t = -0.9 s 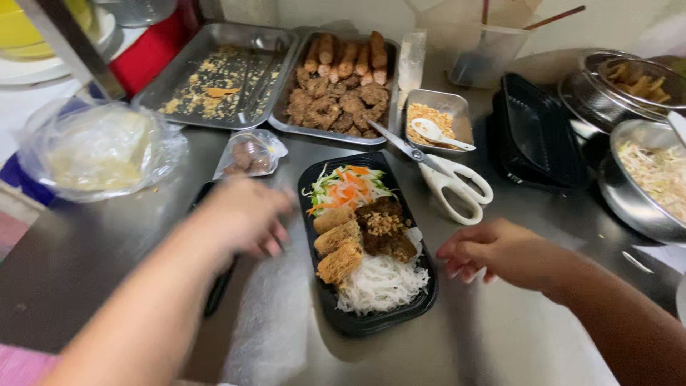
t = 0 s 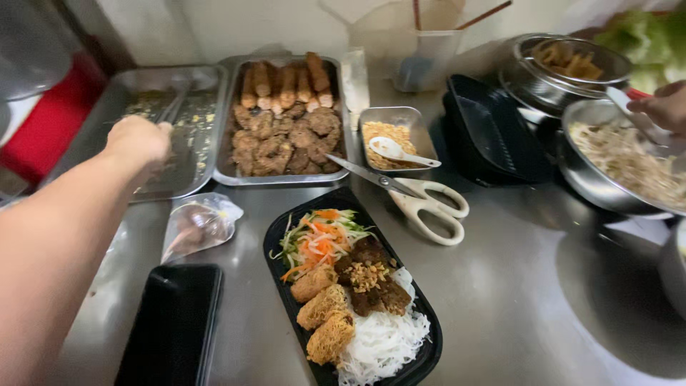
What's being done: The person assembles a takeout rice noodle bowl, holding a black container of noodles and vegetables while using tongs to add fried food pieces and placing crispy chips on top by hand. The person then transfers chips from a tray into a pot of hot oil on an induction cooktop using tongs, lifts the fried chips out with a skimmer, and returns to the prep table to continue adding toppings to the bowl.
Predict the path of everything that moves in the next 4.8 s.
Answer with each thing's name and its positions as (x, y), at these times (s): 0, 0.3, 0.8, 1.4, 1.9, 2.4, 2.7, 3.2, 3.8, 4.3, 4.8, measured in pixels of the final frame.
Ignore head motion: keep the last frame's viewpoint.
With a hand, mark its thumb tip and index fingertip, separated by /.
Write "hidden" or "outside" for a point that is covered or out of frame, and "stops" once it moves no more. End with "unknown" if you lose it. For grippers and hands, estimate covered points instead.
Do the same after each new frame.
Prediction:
metal tongs: (171, 110) (153, 76) (132, 172) (82, 124) (76, 111) (398, 48) (587, 78) (630, 86) (602, 79) (612, 71) (597, 55)
mesh strainer with white handle: (571, 66) (577, 63) (413, 5) (157, 72) (169, 24) (377, 46) (507, 81) (592, 54) (437, 36) (478, 53) (479, 72)
batch of yellow fried chips: (568, 61) (567, 59) (403, 8) (137, 83) (143, 150) stops
left hand: (186, 117)/(163, 148) (155, 116)/(161, 140) (151, 211)/(165, 230) (116, 154)/(130, 169) (115, 142)/(132, 160) (400, 103)/(414, 126) (545, 141)/(535, 170) (564, 124)/(570, 155) (465, 91)/(474, 112) (469, 100)/(477, 124) (469, 114)/(477, 136)
right hand: (596, 90)/(595, 97) (570, 102)/(574, 108) (468, 71)/(472, 73) (196, 122)/(187, 90) (208, 90)/(206, 65) (428, 116)/(412, 131) (587, 100)/(512, 114) (597, 93)/(557, 119) (595, 102)/(570, 132) (592, 84)/(608, 85) (599, 69)/(601, 77)

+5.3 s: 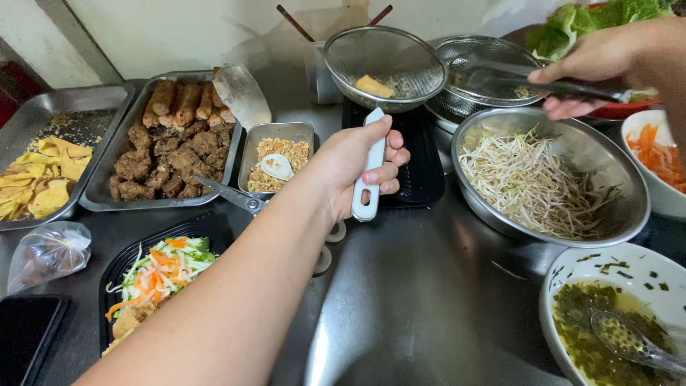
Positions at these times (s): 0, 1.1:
metal tongs: (552, 85) (558, 46)
mesh strainer with white handle: (384, 69) (475, 27)
left hand: (387, 118)/(394, 143) (492, 43)/(497, 75)
right hand: (525, 80)/(538, 101) (565, 58)/(585, 56)

